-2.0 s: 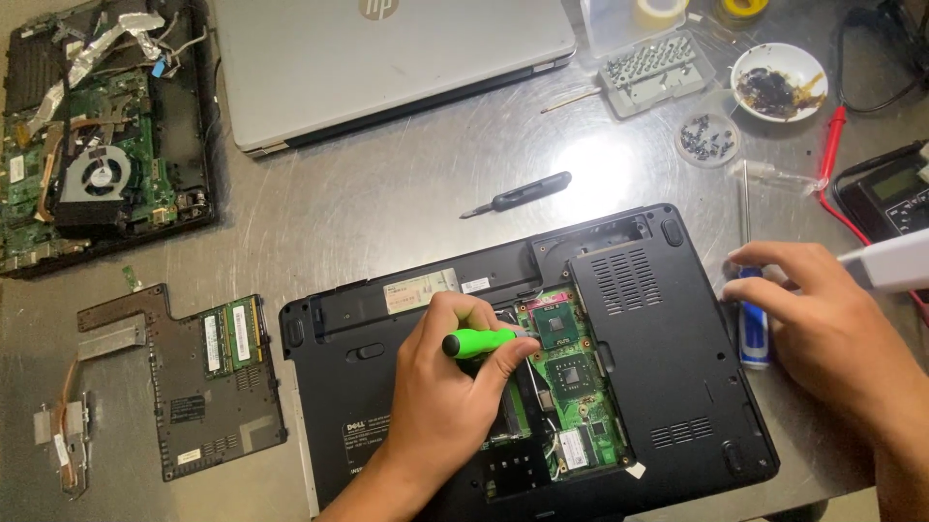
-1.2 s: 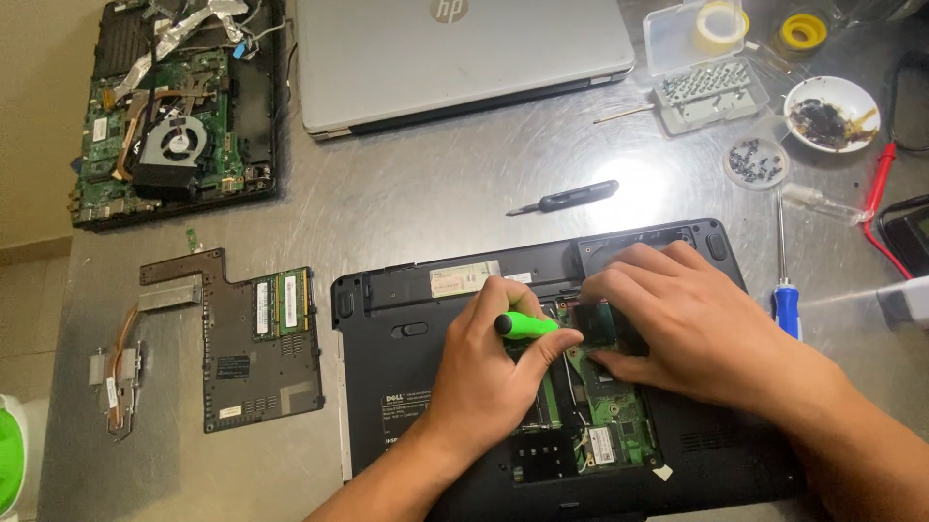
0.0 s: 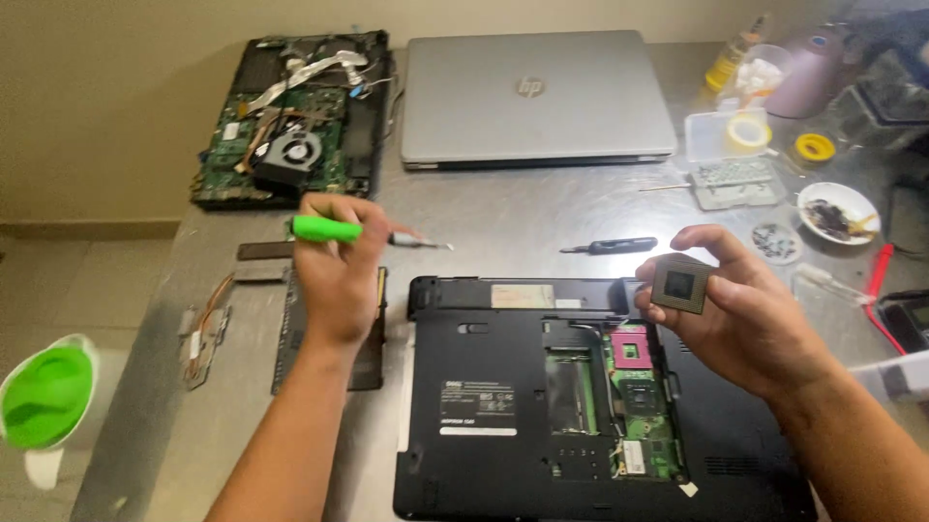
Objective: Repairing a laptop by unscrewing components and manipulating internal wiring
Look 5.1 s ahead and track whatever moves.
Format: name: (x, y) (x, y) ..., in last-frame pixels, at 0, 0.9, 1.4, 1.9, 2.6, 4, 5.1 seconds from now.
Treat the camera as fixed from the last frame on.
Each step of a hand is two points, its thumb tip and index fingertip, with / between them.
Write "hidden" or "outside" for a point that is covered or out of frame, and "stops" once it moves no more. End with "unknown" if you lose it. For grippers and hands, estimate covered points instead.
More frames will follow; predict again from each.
green-handled screwdriver: (363, 235) (237, 238) (224, 241) (228, 245) (231, 245) (755, 216) (716, 274)
square CPU chip: (679, 286) (309, 288) (295, 290) (308, 291) (312, 291) stops
left hand: (382, 217)/(349, 224) (222, 222)/(225, 233) (200, 221)/(209, 235) (206, 225)/(215, 236) (209, 226)/(217, 240) (462, 338)/(457, 319) (474, 334)/(476, 330)
right hand: (711, 286)/(684, 247) (324, 288)/(301, 277) (310, 303)/(294, 276) (319, 310)/(302, 280) (325, 307)/(309, 276) (761, 240)/(765, 235) (750, 273)/(755, 267)

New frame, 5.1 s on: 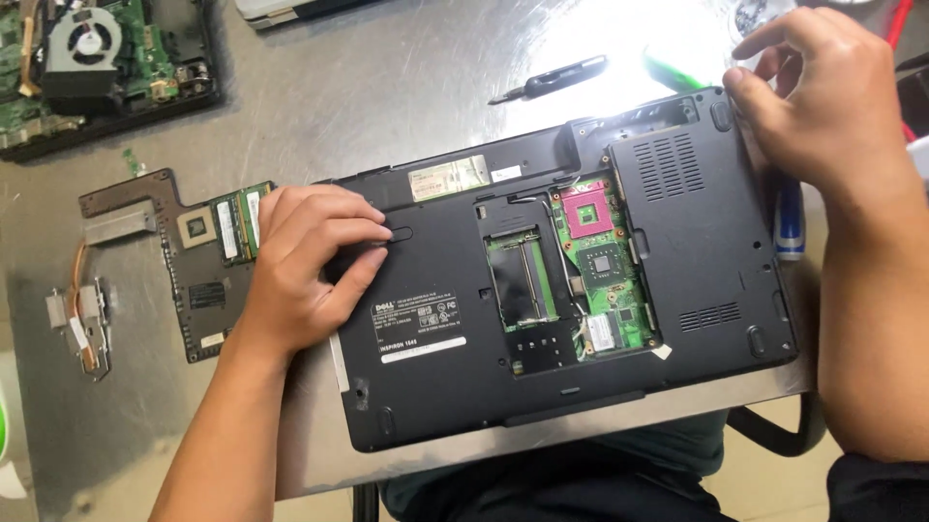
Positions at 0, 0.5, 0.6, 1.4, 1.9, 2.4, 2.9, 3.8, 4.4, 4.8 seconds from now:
blue-handled screwdriver: (788, 188) (788, 188) (788, 188) (788, 188) (788, 188) (780, 171) (784, 160) (782, 247) (773, 332) (768, 379)
left hand: (383, 242)/(382, 237) (587, 403)/(575, 371) (581, 389)/(568, 373) (593, 384)/(585, 368) (586, 391)/(589, 366) (588, 391)/(590, 369) (592, 389)/(588, 375) (584, 390)/(581, 377) (585, 395)/(580, 380) (588, 387)/(591, 352)
right hand: (733, 72)/(739, 62) (713, 82)/(728, 75) (709, 86)/(725, 81) (763, 99)/(756, 68) (752, 104)/(720, 77) (730, 115)/(734, 92) (774, 107)/(779, 69) (772, 149)/(725, 153) (715, 238)/(706, 187) (674, 371)/(652, 349)

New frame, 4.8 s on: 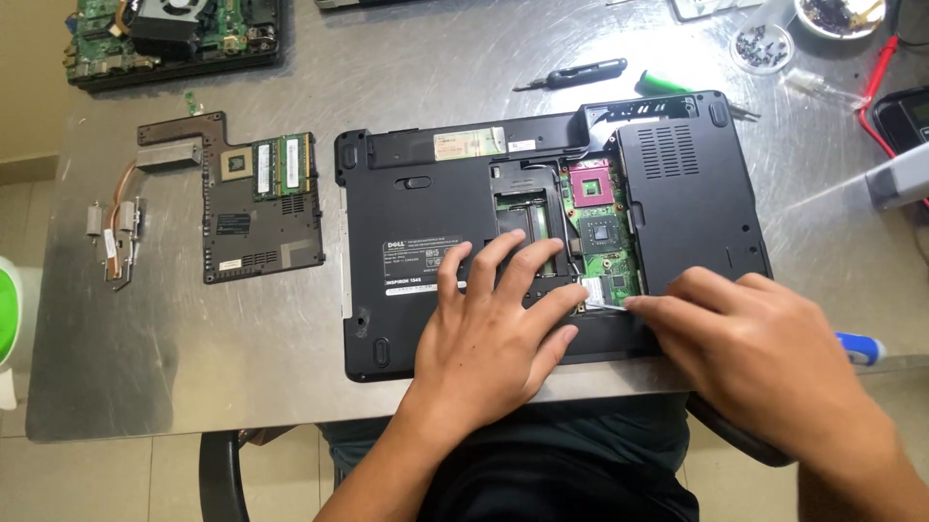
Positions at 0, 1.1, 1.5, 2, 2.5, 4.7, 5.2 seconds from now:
blue-handled screwdriver: (740, 331) (724, 360) (713, 365) (713, 363) (714, 361) (668, 323) (666, 329)
right hand: (655, 328)/(636, 308) (635, 331)/(622, 312) (630, 333)/(623, 317) (678, 314)/(668, 282) (704, 310)/(704, 266) (589, 310)/(613, 311) (587, 292)/(606, 291)

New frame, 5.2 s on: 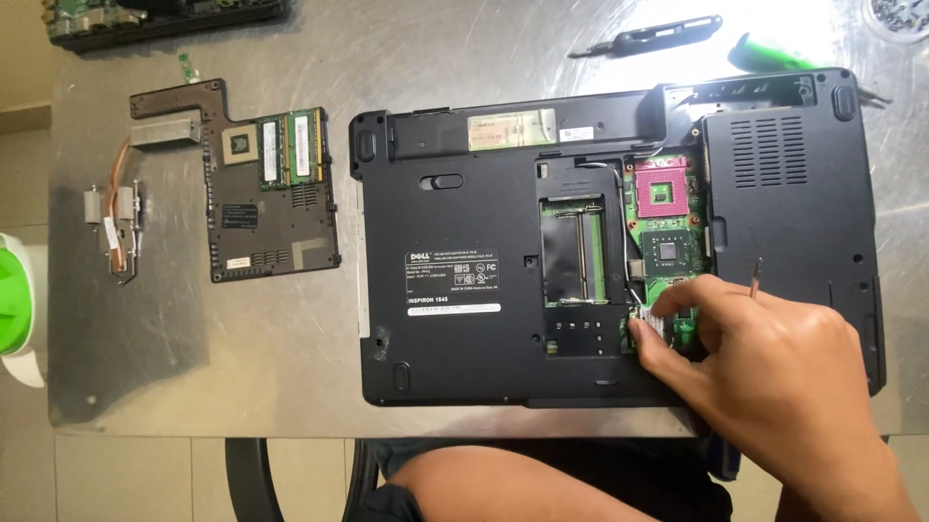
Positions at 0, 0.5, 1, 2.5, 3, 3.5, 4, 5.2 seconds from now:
blue-handled screwdriver: (737, 370) (731, 360) (725, 349) (755, 341) (701, 307) (888, 278) (862, 280) (803, 256)
right hand: (648, 322)/(671, 324) (672, 322)/(680, 324) (664, 333)/(654, 330) (773, 347)/(683, 264) (683, 280)/(756, 238) (760, 217)/(669, 254) (739, 262)/(782, 279) (687, 310)/(701, 294)

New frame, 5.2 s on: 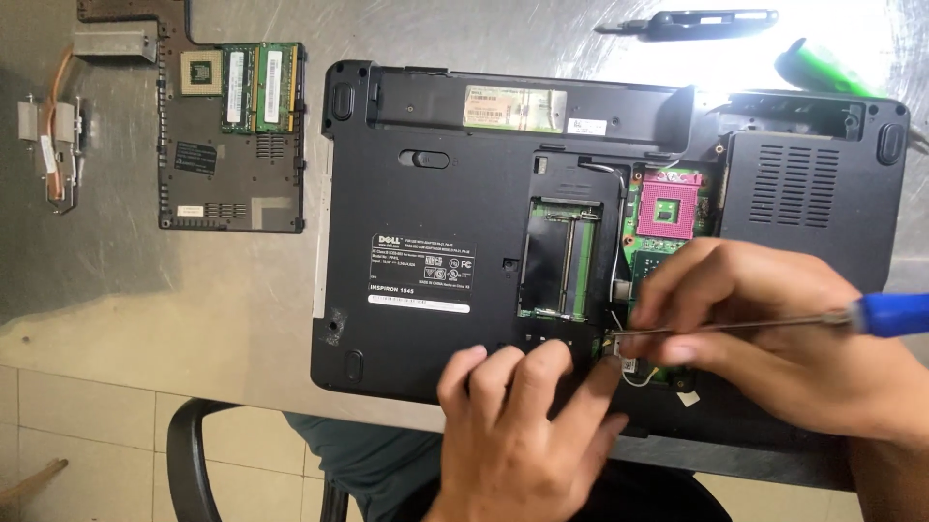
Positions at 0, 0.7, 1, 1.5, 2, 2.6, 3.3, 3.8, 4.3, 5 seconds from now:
blue-handled screwdriver: (813, 320) (803, 358) (793, 374) (782, 446) (705, 505) (757, 518) (878, 407) (866, 358) (839, 382) (823, 389)
black and white antenna wires: (611, 307) (613, 316) (613, 320) (616, 322) (615, 322) (617, 324) (627, 330) stops
left hand: (623, 402)/(612, 361) (629, 403)/(607, 369) (628, 407)/(609, 372) (628, 409)/(615, 370) (614, 408)/(609, 383) (627, 417)/(617, 378) (628, 413)/(619, 391) (588, 363)/(590, 351) (602, 346)/(595, 373) (609, 343)/(599, 375)
right hand: (673, 352)/(691, 336) (664, 352)/(696, 366) (656, 366)/(688, 383) (641, 395)/(665, 390) (631, 442)/(639, 415) (663, 414)/(685, 408) (721, 282)/(738, 262) (708, 323)/(697, 291) (684, 335)/(681, 292) (672, 338)/(670, 298)

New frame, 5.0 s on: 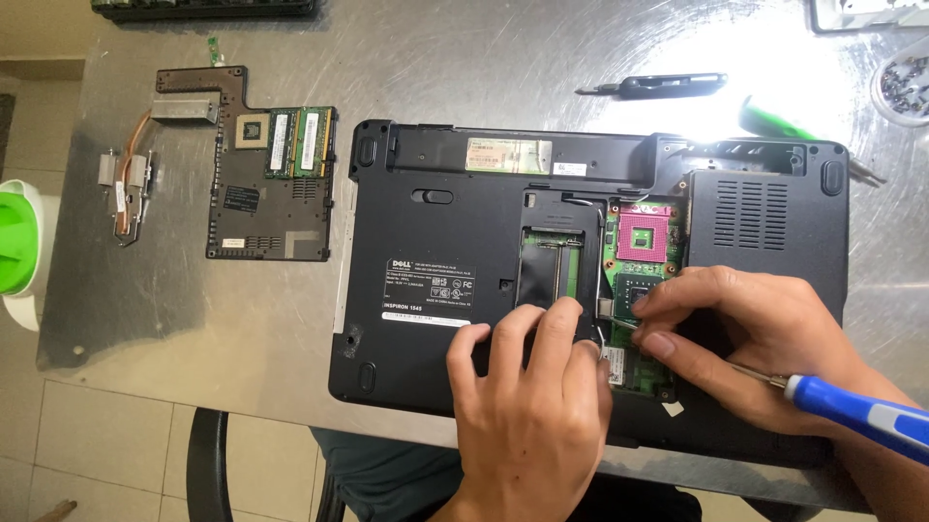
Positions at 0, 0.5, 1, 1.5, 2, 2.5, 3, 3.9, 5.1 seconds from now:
blue-handled screwdriver: (781, 383) (780, 386) (790, 407) (775, 407) (785, 409) (787, 405) (720, 446) (790, 409) (756, 458)
left hand: (586, 339)/(581, 371) (589, 333)/(589, 355) (588, 367)/(577, 380) (634, 384)/(594, 367) (573, 363)/(563, 369) (558, 363)/(546, 371) (557, 365)/(546, 372) (575, 375)/(562, 383) (614, 339)/(601, 345)
right hand: (649, 343)/(645, 307) (650, 345)/(645, 312) (661, 364)/(638, 339) (650, 367)/(627, 337) (656, 365)/(632, 338) (654, 366)/(636, 345) (627, 382)/(615, 367) (684, 328)/(702, 320) (647, 371)/(650, 365)

